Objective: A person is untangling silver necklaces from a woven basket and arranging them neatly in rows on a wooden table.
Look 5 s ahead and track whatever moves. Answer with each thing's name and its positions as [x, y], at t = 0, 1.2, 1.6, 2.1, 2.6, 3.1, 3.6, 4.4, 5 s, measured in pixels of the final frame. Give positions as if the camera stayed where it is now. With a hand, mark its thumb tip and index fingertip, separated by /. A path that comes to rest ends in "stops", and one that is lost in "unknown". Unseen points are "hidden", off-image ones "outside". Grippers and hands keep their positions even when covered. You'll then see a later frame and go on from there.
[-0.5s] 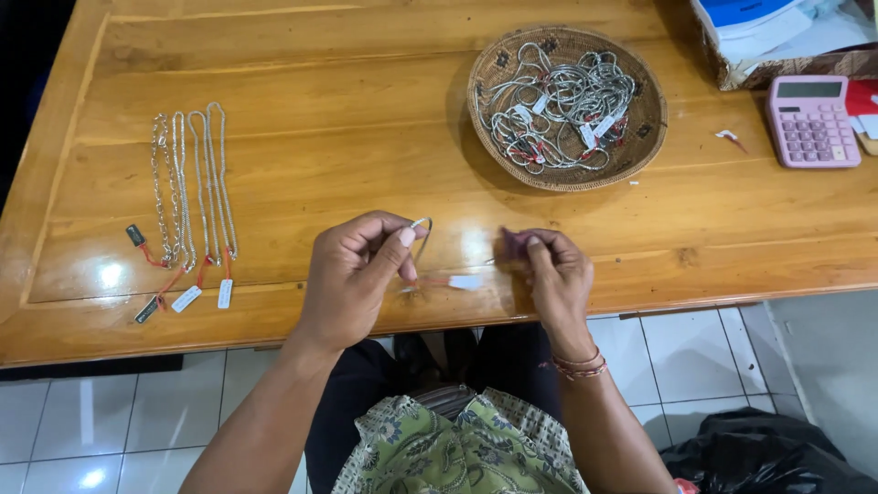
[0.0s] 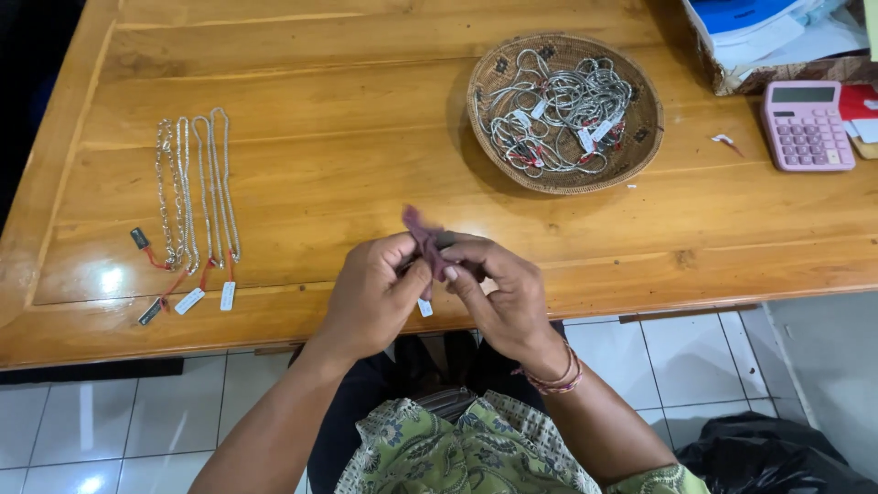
silver necklace with tag: [424, 291] [432, 267] [433, 289] [435, 291] [434, 304] [436, 311] [436, 309] [436, 306] [447, 330]
small purple polishing cloth: [429, 244] [438, 294] [442, 293] [446, 303] [456, 333] [445, 337] [442, 330] [443, 316] [443, 301]
left hand: [436, 260]/[440, 285] [431, 266]/[422, 291] [432, 279]/[425, 306] [417, 302]/[412, 323] [433, 298]/[403, 315] [431, 301]/[405, 327] [428, 292]/[415, 318] [429, 288]/[396, 330] [440, 293]/[408, 337]
right hand: [447, 266]/[443, 251] [444, 275]/[433, 295] [445, 289]/[438, 307] [450, 290]/[445, 308] [444, 315]/[445, 336] [441, 317]/[439, 335] [436, 320]/[440, 337] [452, 312]/[437, 309] [452, 300]/[428, 300]

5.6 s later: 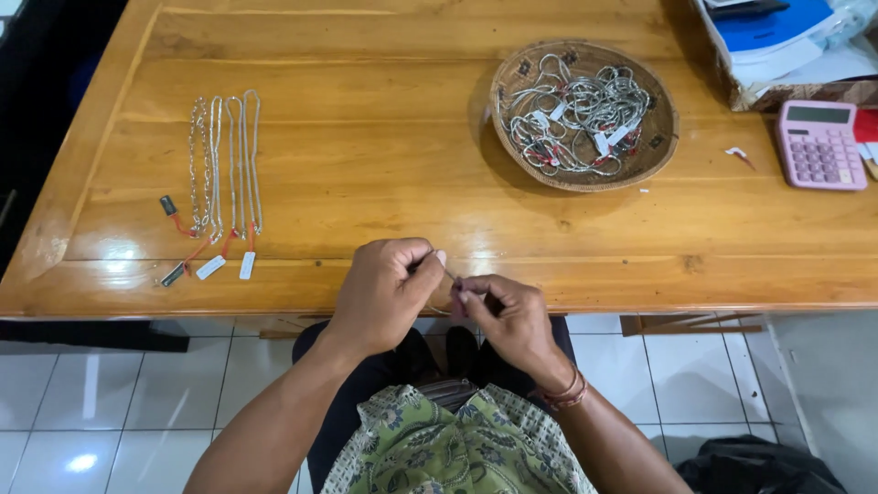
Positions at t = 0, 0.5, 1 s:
silver necklace with tag: [450, 276] [434, 267] [312, 219]
small purple polishing cloth: [458, 302] [442, 300] [498, 254]
left hand: [437, 259]/[415, 299] [410, 246]/[403, 265] [300, 162]/[328, 167]
right hand: [457, 295]/[451, 286] [439, 286]/[432, 281] [511, 254]/[508, 249]

